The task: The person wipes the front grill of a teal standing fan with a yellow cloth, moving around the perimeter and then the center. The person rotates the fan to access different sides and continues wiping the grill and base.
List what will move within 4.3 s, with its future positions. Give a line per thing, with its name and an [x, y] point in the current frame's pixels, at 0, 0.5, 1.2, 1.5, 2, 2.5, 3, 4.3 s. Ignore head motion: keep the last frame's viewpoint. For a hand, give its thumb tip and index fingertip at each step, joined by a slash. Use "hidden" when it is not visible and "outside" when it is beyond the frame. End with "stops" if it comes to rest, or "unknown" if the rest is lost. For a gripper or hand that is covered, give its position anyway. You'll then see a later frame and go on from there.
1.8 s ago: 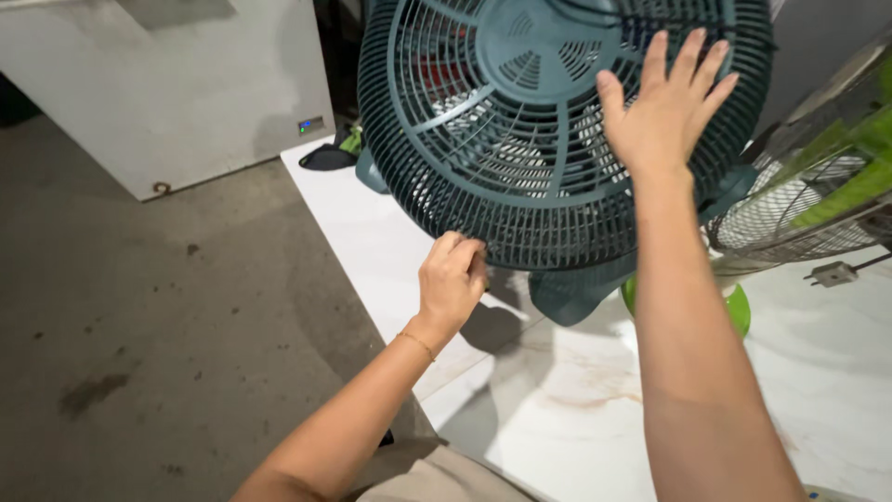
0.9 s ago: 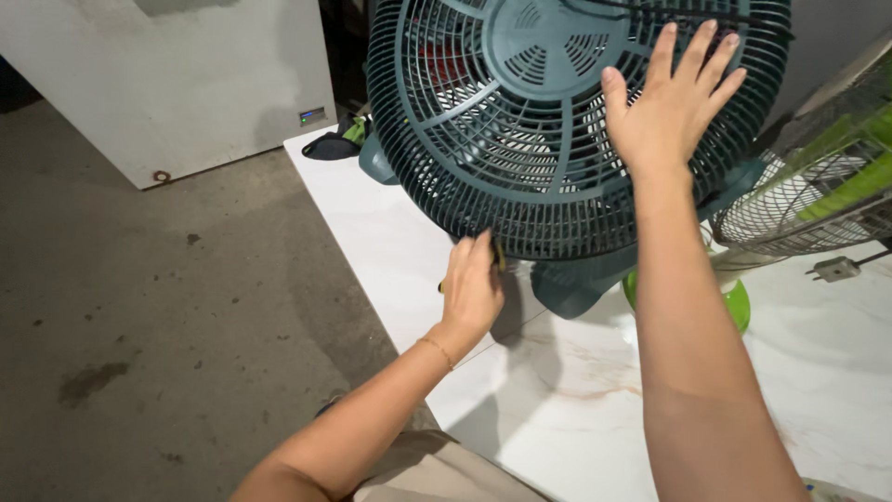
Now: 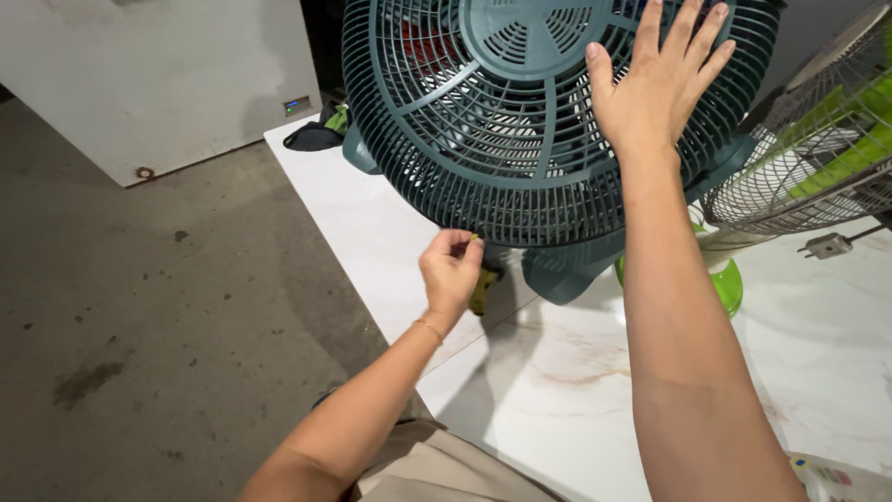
teal plastic fan: [552, 98] [552, 98] [553, 97] [555, 92] [556, 107] [539, 96] [514, 93] [511, 68]
yellow cloth with black trim: [482, 284] [470, 245] [470, 265] [478, 268] [488, 310] [515, 335] [507, 298] [471, 248]
left hand: [477, 239]/[472, 237] [478, 238]/[469, 245] [485, 205]/[469, 215] [482, 241]/[476, 248] [499, 275]/[501, 279] [399, 201]/[452, 207] [406, 189]/[397, 189] [448, 189]/[448, 181]
right hand: [591, 47]/outside [589, 50]/outside [588, 54]/outside [582, 67]/[649, 4] [503, 286]/[513, 262] [524, 297]/[518, 285] [523, 259]/[531, 237] [505, 156]/[509, 149]

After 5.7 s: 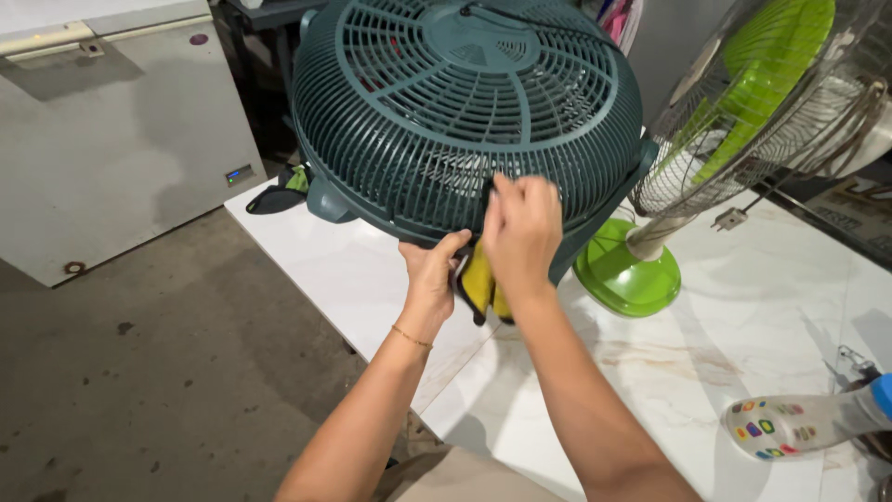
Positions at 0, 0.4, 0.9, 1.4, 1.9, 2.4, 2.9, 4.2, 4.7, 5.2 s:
yellow cloth with black trim: [479, 279] [475, 279] [471, 292] [469, 289] [470, 284] [472, 278] [483, 267] [480, 267] [488, 274] [501, 280]
left hand: [467, 231]/[441, 213] [453, 216]/[426, 202] [455, 217]/[433, 206] [448, 221]/[423, 219] [449, 221]/[428, 212] [449, 224]/[428, 215] [451, 223]/[435, 212] [449, 223]/[428, 212] stops
right hand: [493, 194]/[498, 178] [492, 219]/[497, 216] [490, 231]/[494, 221] [489, 224]/[500, 220] [474, 195]/[484, 179] [493, 218]/[492, 199] [497, 168]/[491, 152] [500, 177]/[502, 170] [516, 255]/[513, 243] [515, 194]/[516, 187]

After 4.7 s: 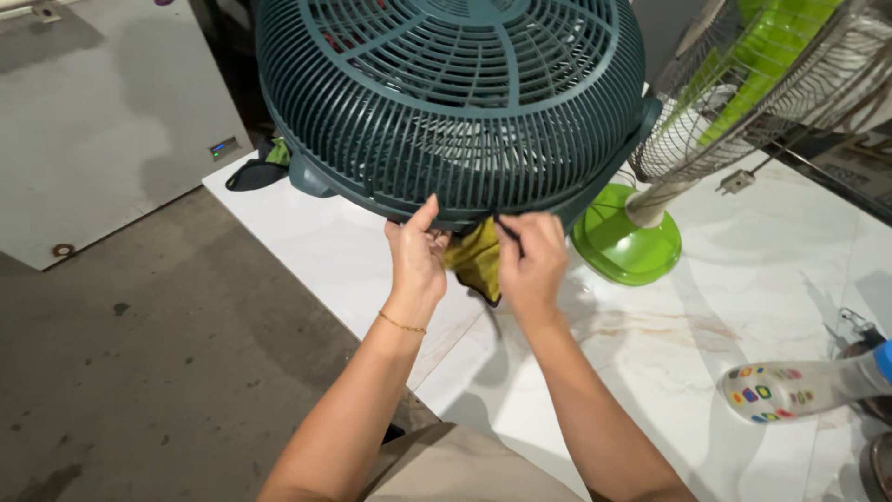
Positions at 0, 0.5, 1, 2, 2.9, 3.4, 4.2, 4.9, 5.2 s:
teal plastic fan: [453, 86] [455, 86] [460, 74] [469, 92] [460, 91] [432, 91] [399, 77] [390, 72] [385, 71]
yellow cloth with black trim: [475, 257] [489, 263] [490, 242] [460, 287] [455, 308] [424, 295] [390, 273] [376, 226] [384, 226]
left hand: [432, 202]/[410, 198] [432, 199]/[411, 191] [447, 221]/[431, 204] [387, 219]/[392, 220] [438, 245]/[437, 244] [381, 219]/[378, 225] [384, 226]/[384, 211] stops
right hand: [505, 235]/[502, 222] [504, 169]/[505, 161] [509, 110]/[520, 105] [508, 263]/[498, 249] [453, 263]/[454, 245] [432, 215]/[438, 214] [421, 235]/[428, 227] [416, 150]/[419, 128] [426, 139]/[421, 126]

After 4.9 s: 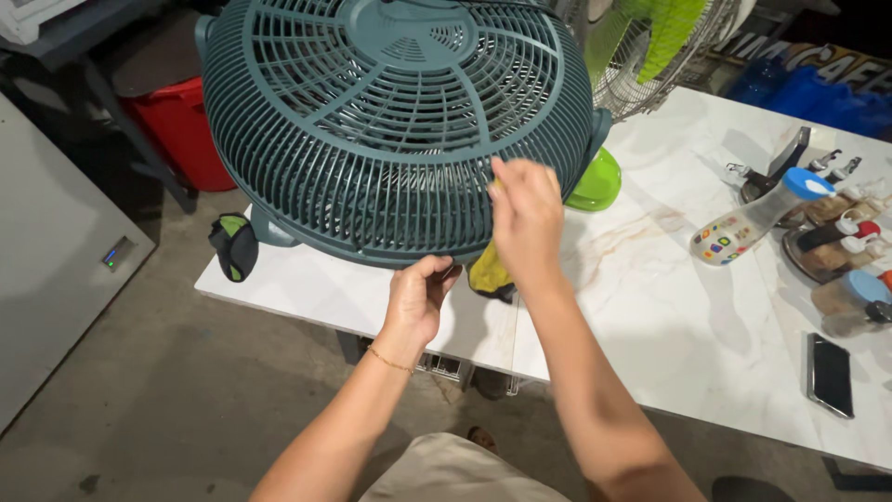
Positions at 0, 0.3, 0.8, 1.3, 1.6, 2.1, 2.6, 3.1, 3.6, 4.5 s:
teal plastic fan: [400, 119] [397, 120] [394, 120] [390, 118] [388, 119] [382, 115] [385, 114] [398, 116] [406, 117] [430, 123]
yellow cloth with black trim: [489, 265] [492, 261] [501, 263] [472, 273] [487, 255] [481, 254] [481, 268] [477, 281] [480, 271] [524, 294]
left hand: [442, 261]/[440, 257] [442, 262]/[437, 253] [441, 262]/[439, 255] [439, 261]/[440, 259] [442, 261]/[443, 260] [442, 260]/[440, 256] [443, 257]/[439, 250] [443, 260]/[439, 251] [442, 258]/[445, 257] [486, 250]/[482, 246]
right hand: [496, 185]/[496, 165] [498, 171]/[493, 162] [510, 197]/[506, 193] [489, 205]/[488, 195] [501, 184]/[502, 168] [483, 170]/[479, 161] [491, 193]/[485, 182] [483, 182]/[481, 179] [480, 176]/[485, 177] [524, 218]/[527, 219]

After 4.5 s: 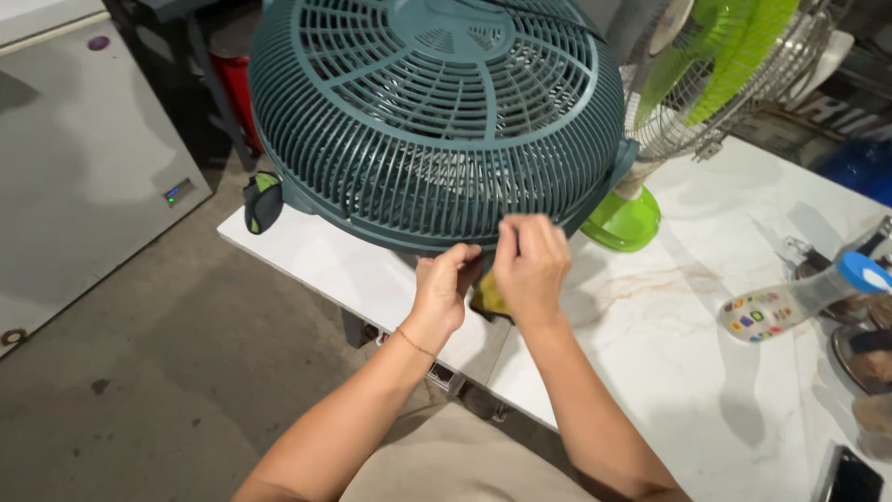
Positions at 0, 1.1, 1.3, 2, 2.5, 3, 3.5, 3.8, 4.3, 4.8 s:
teal plastic fan: [439, 112] [457, 113] [460, 110] [460, 110] [454, 106] [459, 107] [454, 113] [456, 109] stops
yellow cloth with black trim: [489, 296] [499, 291] [513, 301] [519, 298] [504, 253] [506, 269] [519, 290] [522, 248] [515, 256] [543, 291]
left hand: [473, 249]/[471, 244] [487, 255]/[487, 257] [505, 270]/[508, 269] [482, 252]/[472, 244] [467, 248]/[451, 228] [465, 247]/[449, 227] [482, 247]/[466, 233] [482, 247]/[472, 235] [483, 246]/[478, 242] [497, 244]/[489, 236]
right hand: [507, 221]/[509, 221] [514, 244]/[515, 236] [535, 248]/[530, 235] [522, 231]/[526, 227] [511, 160]/[515, 156] [515, 183]/[516, 181] [528, 227]/[533, 219] [522, 156]/[523, 151] [524, 167]/[525, 155] [541, 225]/[545, 220]

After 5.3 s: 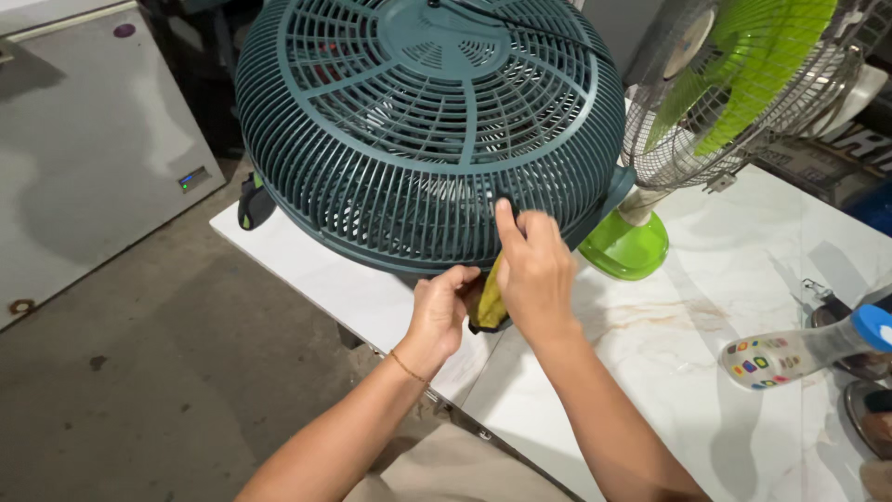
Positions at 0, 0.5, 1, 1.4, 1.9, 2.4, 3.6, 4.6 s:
yellow cloth with black trim: [491, 298] [502, 269] [486, 309] [493, 297] [500, 312] [495, 299] [573, 262] [502, 310]
left hand: [472, 269]/[474, 267] [473, 269]/[479, 267] [472, 270]/[474, 266] [474, 273]/[475, 267] [472, 271]/[473, 268] [472, 269]/[474, 268] [259, 203]/[262, 198] [231, 144]/[248, 146]
right hand: [510, 231]/[499, 203] [506, 180]/[515, 171] [506, 240]/[514, 244] [505, 203]/[511, 208] [524, 250]/[524, 241] [516, 222]/[512, 207] [644, 176]/[617, 170] [547, 298]/[556, 294]

